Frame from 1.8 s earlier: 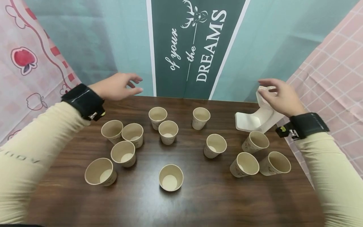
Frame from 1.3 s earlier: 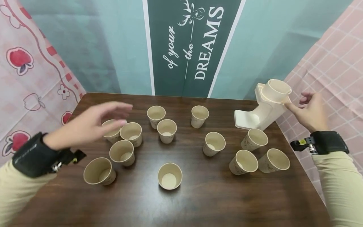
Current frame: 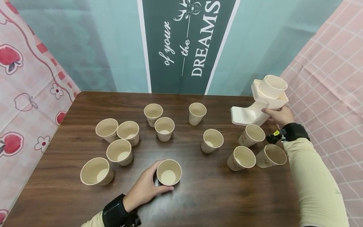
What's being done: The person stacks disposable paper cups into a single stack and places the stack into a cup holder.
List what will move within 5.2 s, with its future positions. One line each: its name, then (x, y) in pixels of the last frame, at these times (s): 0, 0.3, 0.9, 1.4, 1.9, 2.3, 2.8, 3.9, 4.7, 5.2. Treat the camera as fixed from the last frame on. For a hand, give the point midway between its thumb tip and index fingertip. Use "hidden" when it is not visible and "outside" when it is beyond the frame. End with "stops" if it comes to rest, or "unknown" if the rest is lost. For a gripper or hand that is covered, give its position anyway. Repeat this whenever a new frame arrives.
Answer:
white plastic cup holder: (264, 103) (259, 105) (239, 110) (232, 113) (230, 114) stops
brown paper cup: (168, 173) (169, 173) (169, 173) (177, 170) (182, 165) (182, 164) (185, 162) stops
brown paper cup: (271, 156) (271, 156) (271, 156) (271, 156) (271, 156) (271, 156) (271, 156) (267, 156) (271, 152) (265, 147)
left hand: (175, 176) (176, 177) (176, 177) (183, 174) (188, 168) (189, 167) stops
right hand: (271, 107) (266, 109) (248, 116) (241, 121) (238, 121) (257, 118) (286, 136) (284, 157) (290, 153) (287, 146)

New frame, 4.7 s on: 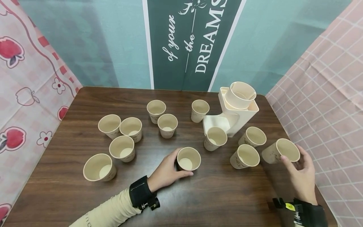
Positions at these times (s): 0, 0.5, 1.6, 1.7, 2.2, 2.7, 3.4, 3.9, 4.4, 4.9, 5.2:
brown paper cup: (281, 151) (280, 145) (220, 146) (216, 147) (200, 150) (195, 153) (191, 155) (189, 158) stops
right hand: (295, 152) (294, 145) (227, 142) (223, 143) (207, 148) (200, 152) (197, 155) (194, 158) stops

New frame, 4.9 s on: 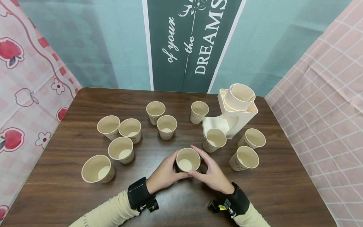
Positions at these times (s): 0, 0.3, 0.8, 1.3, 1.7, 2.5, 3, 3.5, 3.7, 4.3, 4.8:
right hand: (194, 160) (194, 160) (197, 159) (216, 158) (245, 153) (261, 156) (256, 158) (254, 158) stops

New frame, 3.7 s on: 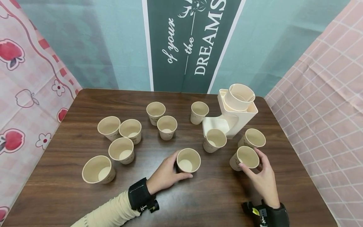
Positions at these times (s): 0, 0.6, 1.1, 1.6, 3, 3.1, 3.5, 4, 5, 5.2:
brown paper cup: (244, 159) (245, 159) (245, 158) (245, 158) (243, 150) (241, 149) (232, 146) (220, 146) (197, 152) (195, 154)
right hand: (254, 157) (254, 157) (254, 157) (255, 155) (253, 148) (251, 147) (242, 145) (227, 144) (201, 150) (199, 152)

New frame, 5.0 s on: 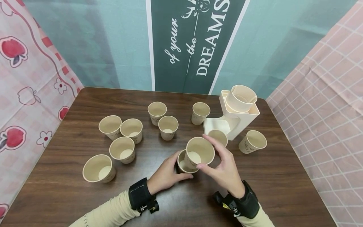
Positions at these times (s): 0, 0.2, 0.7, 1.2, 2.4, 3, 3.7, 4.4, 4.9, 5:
brown paper cup: (199, 153) (197, 154) (195, 157) (193, 158) (190, 160) stops
right hand: (203, 151) (200, 153) (197, 156) (195, 158) (193, 161) (192, 161) (192, 161) (192, 161) (194, 161) (197, 161)

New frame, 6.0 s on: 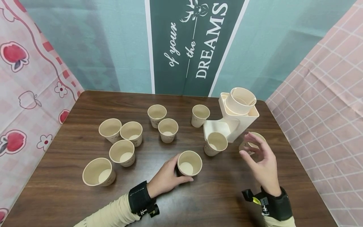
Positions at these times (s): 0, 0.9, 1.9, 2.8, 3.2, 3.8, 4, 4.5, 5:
right hand: (250, 144) (270, 139) (263, 141) (261, 141) (262, 141) (263, 140) (264, 139) (264, 139) (261, 137)

